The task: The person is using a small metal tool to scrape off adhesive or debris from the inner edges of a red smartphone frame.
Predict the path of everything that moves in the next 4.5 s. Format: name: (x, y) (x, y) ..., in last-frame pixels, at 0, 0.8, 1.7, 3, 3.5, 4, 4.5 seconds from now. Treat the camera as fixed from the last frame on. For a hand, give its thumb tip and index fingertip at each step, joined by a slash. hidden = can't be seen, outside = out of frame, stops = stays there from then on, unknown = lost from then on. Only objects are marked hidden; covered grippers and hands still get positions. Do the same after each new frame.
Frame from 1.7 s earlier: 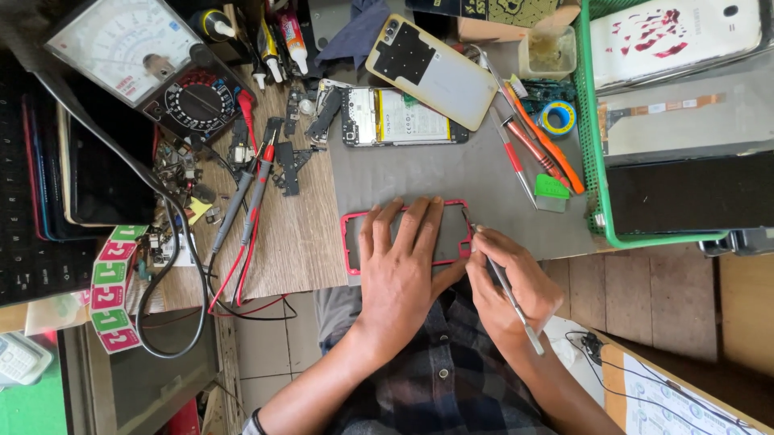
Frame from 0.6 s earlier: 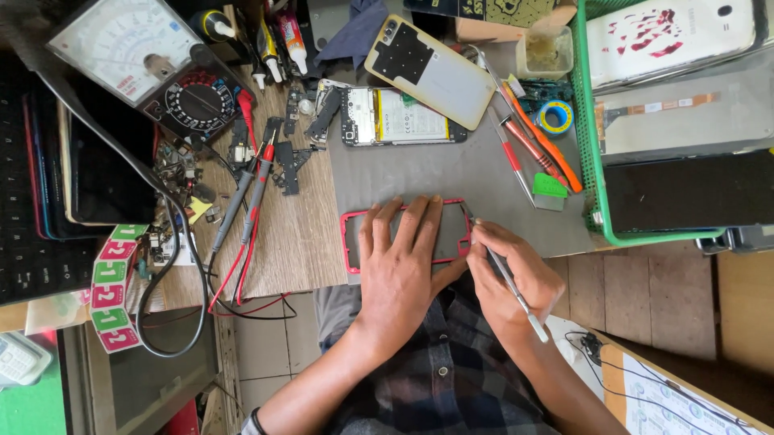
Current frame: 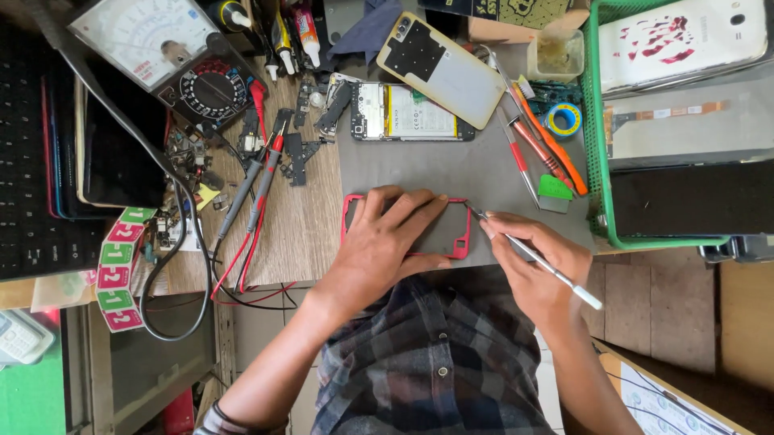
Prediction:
red smartphone frame: (406, 227) (399, 212) stops
thin metal scraping tool: (535, 256) (530, 280) (526, 280) (526, 281) (526, 283) (527, 285) (519, 284)
right hand: (489, 230)/(490, 226) (486, 254)/(488, 250) (487, 249)/(484, 246) stops

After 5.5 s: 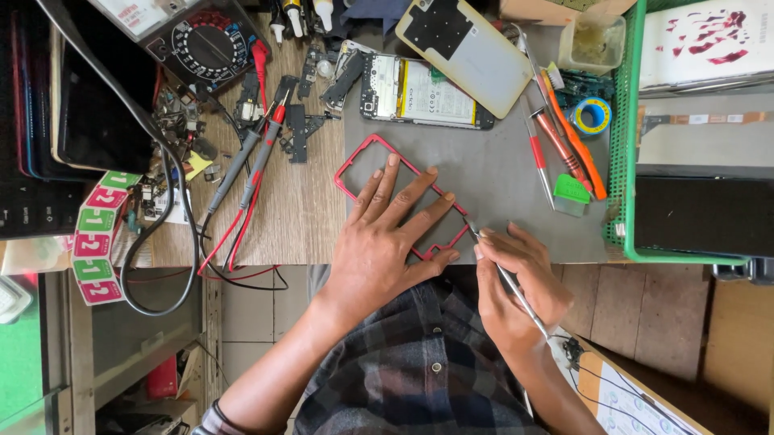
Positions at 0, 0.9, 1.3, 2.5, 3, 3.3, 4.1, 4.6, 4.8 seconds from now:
thin metal scraping tool: (513, 286) (519, 295) (513, 293) (524, 287) (527, 285) (521, 282) (524, 271) stops
left hand: (458, 250)/(450, 199) (459, 251)/(450, 198) (458, 250)/(443, 186) (457, 251)/(438, 184) (457, 251)/(439, 185) (456, 252)/(437, 183) (457, 252)/(426, 175) stops
right hand: (481, 249)/(482, 248) (481, 246)/(482, 249) (479, 243)/(477, 246) (484, 246)/(483, 251) (482, 242)/(482, 241) (480, 239)/(477, 238) (478, 230)/(475, 226) (478, 229)/(475, 223) (470, 227)/(470, 225)

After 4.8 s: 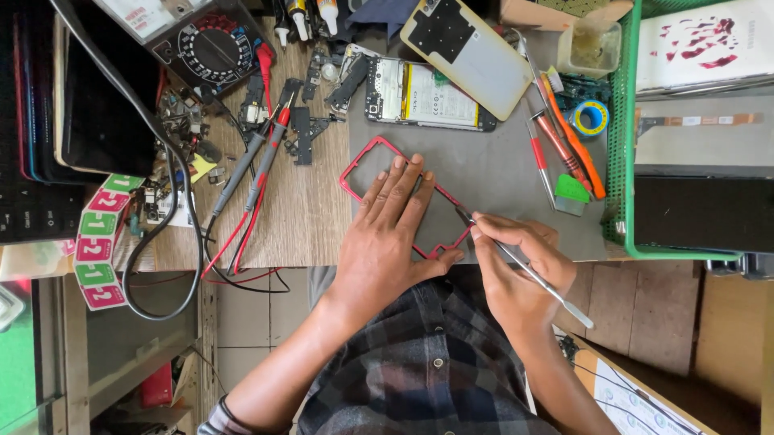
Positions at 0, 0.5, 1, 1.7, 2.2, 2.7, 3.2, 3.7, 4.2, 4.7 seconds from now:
thin metal scraping tool: (525, 267) (515, 268) (515, 265) (529, 266) (522, 274) (523, 273) (508, 276) (500, 269) (507, 267) (517, 266)

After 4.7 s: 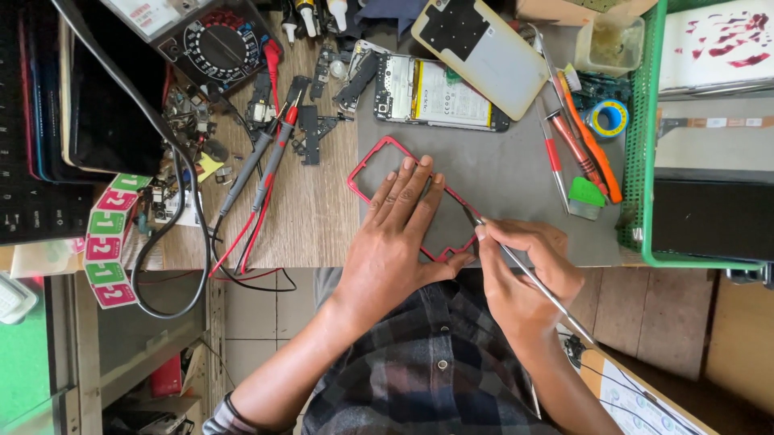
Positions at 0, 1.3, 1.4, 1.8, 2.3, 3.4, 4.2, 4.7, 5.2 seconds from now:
thin metal scraping tool: (530, 275) (530, 271) (529, 276) (543, 287) (520, 271) (513, 269) (517, 275) (515, 271) (506, 264)
right hand: (487, 225)/(486, 233) (479, 225)/(483, 228) (482, 228)/(485, 232) (492, 237)/(494, 243) (480, 222)/(477, 229) (473, 225)/(472, 226) (476, 228)/(478, 229) (476, 225)/(475, 226) (464, 219)/(466, 222)

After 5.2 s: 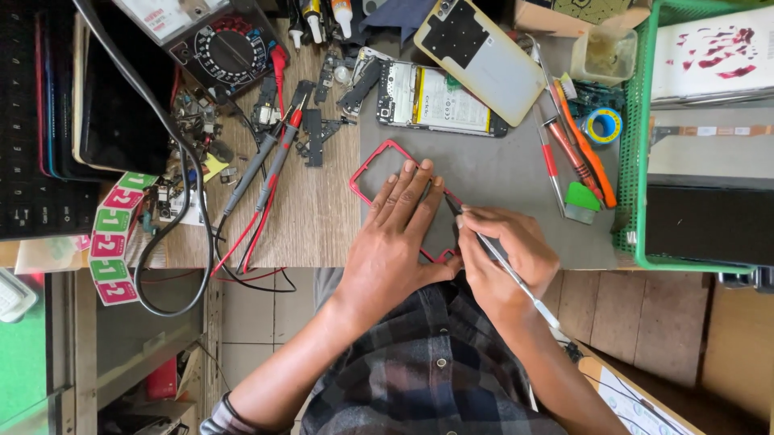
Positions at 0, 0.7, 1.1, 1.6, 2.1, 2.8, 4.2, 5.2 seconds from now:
red smartphone frame: (417, 205) (417, 206) (429, 221) stops
thin metal scraping tool: (503, 262) (507, 262) (535, 283) (520, 267) (526, 273) (520, 265) (531, 265) (525, 263)
left hand: (465, 250)/(441, 182) (472, 255)/(429, 168) (485, 279)/(439, 183) (482, 276)/(440, 179) (483, 277)/(439, 178) (481, 273)/(441, 180) (485, 277)/(441, 179) (485, 278)/(439, 180)
right hand: (462, 218)/(464, 221) (468, 220)/(468, 219) (491, 239)/(492, 241) (479, 225)/(477, 226) (484, 230)/(484, 231) (480, 222)/(475, 223) (480, 228)/(484, 227) (473, 225)/(478, 224)

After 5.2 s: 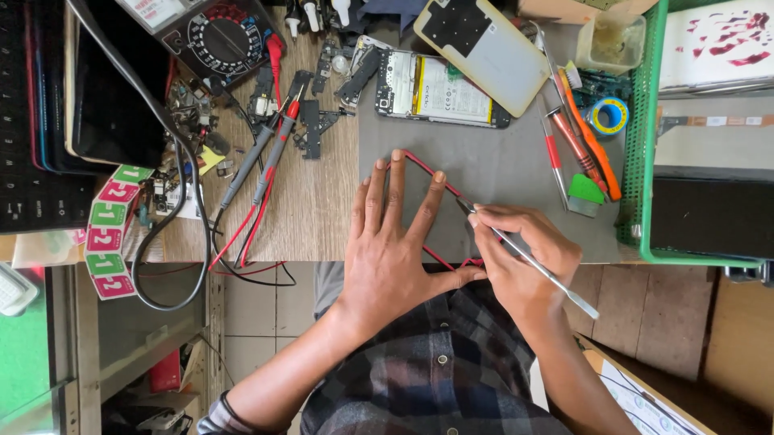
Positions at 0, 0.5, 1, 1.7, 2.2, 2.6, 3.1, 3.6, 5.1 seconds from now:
thin metal scraping tool: (527, 259) (533, 266) (515, 259) (526, 264) (518, 262) (525, 263) (517, 255) (507, 249) (502, 245)
left hand: (486, 273)/(440, 172) (486, 274)/(419, 165) (482, 267)/(419, 168) (484, 272)/(417, 166) (484, 270)/(418, 167) (486, 274)/(418, 165) (484, 270)/(419, 167) (481, 268)/(421, 169) (477, 258)/(423, 169)
right hand: (474, 219)/(480, 218) (486, 223)/(486, 224) (473, 215)/(472, 215) (480, 222)/(480, 221) (475, 217)/(474, 217) (479, 222)/(481, 221) (471, 212)/(470, 213) (463, 207)/(461, 208) (458, 200)/(459, 204)

